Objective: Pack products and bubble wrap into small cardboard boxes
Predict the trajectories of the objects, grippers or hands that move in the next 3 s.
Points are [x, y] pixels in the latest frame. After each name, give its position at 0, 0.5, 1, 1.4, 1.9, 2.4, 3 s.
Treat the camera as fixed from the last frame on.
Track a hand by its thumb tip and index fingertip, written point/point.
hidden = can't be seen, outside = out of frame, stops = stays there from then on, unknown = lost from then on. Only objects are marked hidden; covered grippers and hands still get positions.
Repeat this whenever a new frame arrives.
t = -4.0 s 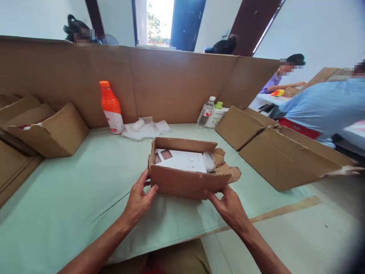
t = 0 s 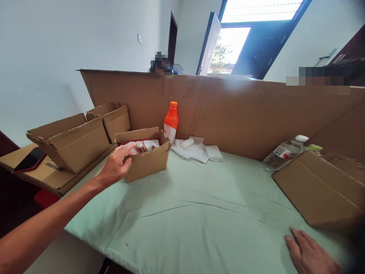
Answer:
small cardboard box with white and blue snack bags: [144, 155] [153, 189] [151, 189] [149, 190] [169, 183] [192, 181] [186, 180]
left hand: [129, 157]/[137, 144] [115, 210]/[128, 194] [116, 207]/[109, 182] [123, 211]/[120, 192] [150, 197]/[145, 184] [170, 193]/[165, 180] [165, 192]/[162, 180]

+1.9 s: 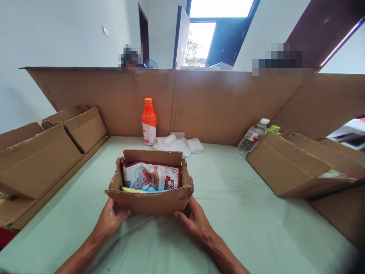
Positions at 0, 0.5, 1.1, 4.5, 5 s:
small cardboard box with white and blue snack bags: [151, 185] [175, 178] [169, 178] [183, 181] [179, 181]
left hand: [131, 205]/[126, 191] [153, 196]/[148, 182] [148, 196]/[144, 183] [150, 203]/[148, 180] [151, 202]/[147, 185]
right hand: [176, 211]/[176, 190] [195, 199]/[193, 185] [193, 201]/[190, 188] unknown

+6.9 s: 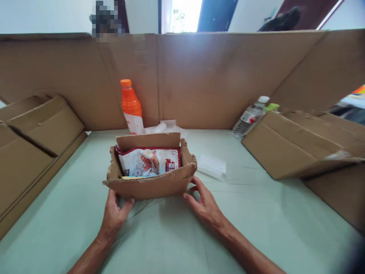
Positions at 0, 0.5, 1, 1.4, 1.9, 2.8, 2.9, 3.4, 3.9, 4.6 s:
small cardboard box with white and blue snack bags: [151, 169] [168, 175] [170, 175] [167, 167] [165, 159] [167, 153] [168, 153] [163, 154] stops
left hand: [132, 196]/[124, 185] [137, 202]/[135, 192] [137, 203]/[132, 199] [137, 197]/[135, 196] [134, 194]/[132, 186] [139, 200]/[136, 176] [140, 200]/[135, 176] [141, 201]/[134, 177] [138, 198]/[133, 175] [141, 201]/[136, 175]
right hand: [186, 193]/[185, 175] [190, 199]/[190, 192] unknown

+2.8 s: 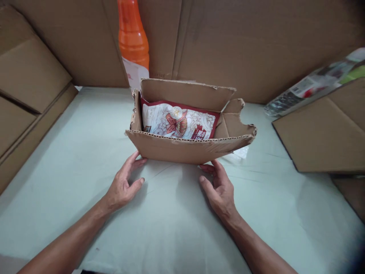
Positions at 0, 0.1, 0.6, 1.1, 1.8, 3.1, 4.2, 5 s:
bubble wrap sheet: [241, 152] [241, 152] [241, 152] [241, 152] [232, 152] [233, 165] outside [175, 243]
left hand: [142, 177]/[139, 151] [142, 177]/[138, 150] [144, 177]/[137, 151] [141, 175]/[135, 150] [144, 179]/[138, 150] [137, 181]/[139, 166] outside/[162, 260] [139, 267]/[158, 255]
right hand: [201, 175]/[210, 156] [201, 176]/[210, 156] [200, 177]/[210, 154] [202, 176]/[211, 156] [237, 160]/[233, 150] [247, 171]/[237, 166] [197, 186]/[191, 174] [183, 236]/[178, 216]

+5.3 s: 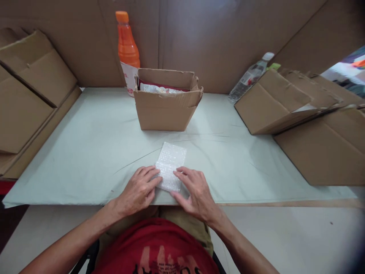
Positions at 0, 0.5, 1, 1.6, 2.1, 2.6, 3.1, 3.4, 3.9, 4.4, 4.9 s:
small cardboard box with white and blue snack bags: [167, 101] [167, 101] [167, 101] [167, 101] [167, 101] [167, 101] [167, 101] [167, 101] [167, 101] [167, 96] [164, 91]
bubble wrap sheet: [170, 167] [170, 168] [170, 174] [166, 168] [165, 178] [174, 177] [177, 182] [176, 176] [199, 91] [164, 97] [159, 92]
left hand: [151, 186]/[163, 180] [159, 174]/[166, 166] [157, 181]/[165, 171] [158, 178]/[149, 160] [163, 183]/[156, 158] [173, 190]/[167, 161] [170, 192]/[181, 182] [162, 183]/[172, 172] [142, 103]/[147, 75] [143, 109]/[151, 89] [136, 104]/[125, 80]
right hand: [173, 189]/[172, 173] [182, 188]/[178, 180] [179, 184]/[173, 176] [176, 176]/[171, 169] [173, 186]/[175, 168] [177, 178]/[179, 175] [179, 188]/[177, 166] [183, 177]/[180, 169] [214, 108]/[214, 107] [172, 100]/[170, 102] [205, 75]/[204, 80]

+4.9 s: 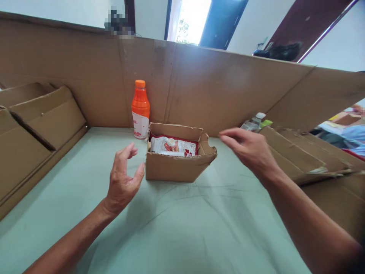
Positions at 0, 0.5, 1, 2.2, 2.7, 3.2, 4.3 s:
small cardboard box with white and blue snack bags: [176, 154] [192, 161] [225, 213] outside stops
small cardboard box with red snack bags: [20, 152] [20, 152] [20, 152] [20, 152] [20, 152] [20, 152] [152, 208]
bubble wrap sheet: [171, 155] [193, 182] [214, 208] hidden hidden hidden hidden
left hand: [143, 163]/[137, 143] [170, 170]/[165, 156] [180, 218]/[171, 204] outside [211, 220]/[210, 195] [135, 199]/[144, 178] outside/[47, 252]
right hand: [216, 139]/[212, 141] [209, 179]/[211, 176] outside/[266, 209] outside unknown

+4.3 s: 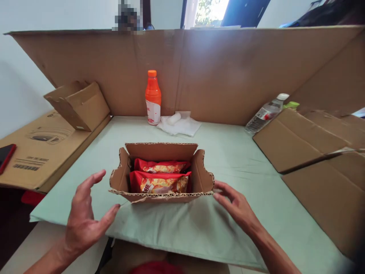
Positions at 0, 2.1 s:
small cardboard box with red snack bags: [162, 175] [152, 159]
left hand: [118, 200]/[100, 173] [147, 174]/[141, 166]
right hand: [212, 190]/[207, 181] [208, 185]/[205, 169]

